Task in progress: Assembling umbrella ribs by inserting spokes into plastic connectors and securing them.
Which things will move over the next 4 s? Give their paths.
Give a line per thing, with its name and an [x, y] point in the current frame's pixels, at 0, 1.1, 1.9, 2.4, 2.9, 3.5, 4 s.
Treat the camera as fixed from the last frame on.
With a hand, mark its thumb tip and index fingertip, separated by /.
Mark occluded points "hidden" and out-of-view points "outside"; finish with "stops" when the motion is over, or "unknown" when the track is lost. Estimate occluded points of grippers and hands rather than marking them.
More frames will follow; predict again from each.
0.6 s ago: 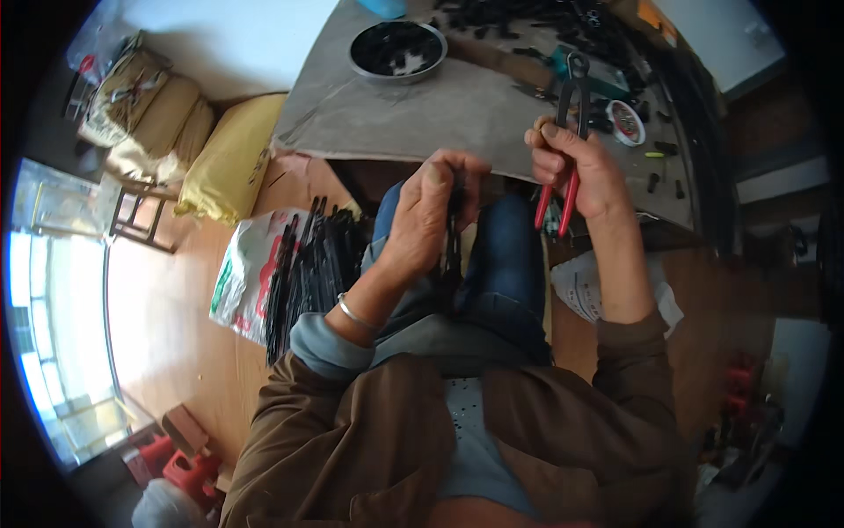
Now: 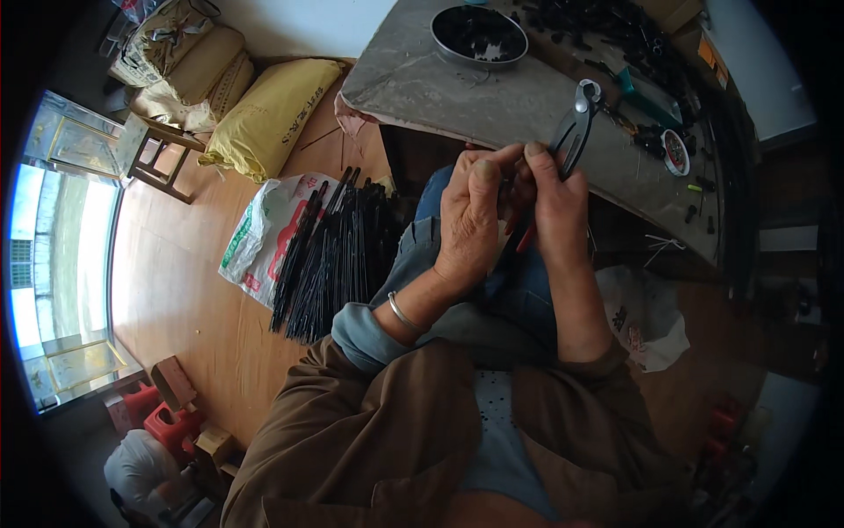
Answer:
black end-cutting pliers with red handles: [567, 148] [531, 159] [540, 155] [546, 181] [550, 243] [584, 250] [557, 230]
black umbrella rib assembly: [505, 201] [492, 197] [500, 200] [487, 183] [505, 197] [513, 201] [520, 204]
left hand: [484, 157]/[519, 153] [459, 138]/[507, 145] [473, 137]/[522, 150] [461, 124]/[510, 157] [489, 131]/[532, 190] [507, 136]/[535, 195] [511, 135]/[541, 188]
right hand: [532, 144]/[525, 169] [502, 165]/[494, 175] [503, 169]/[501, 167] [520, 210]/[507, 173] [545, 262]/[525, 255] [571, 261]/[562, 251] [545, 247]/[545, 235]

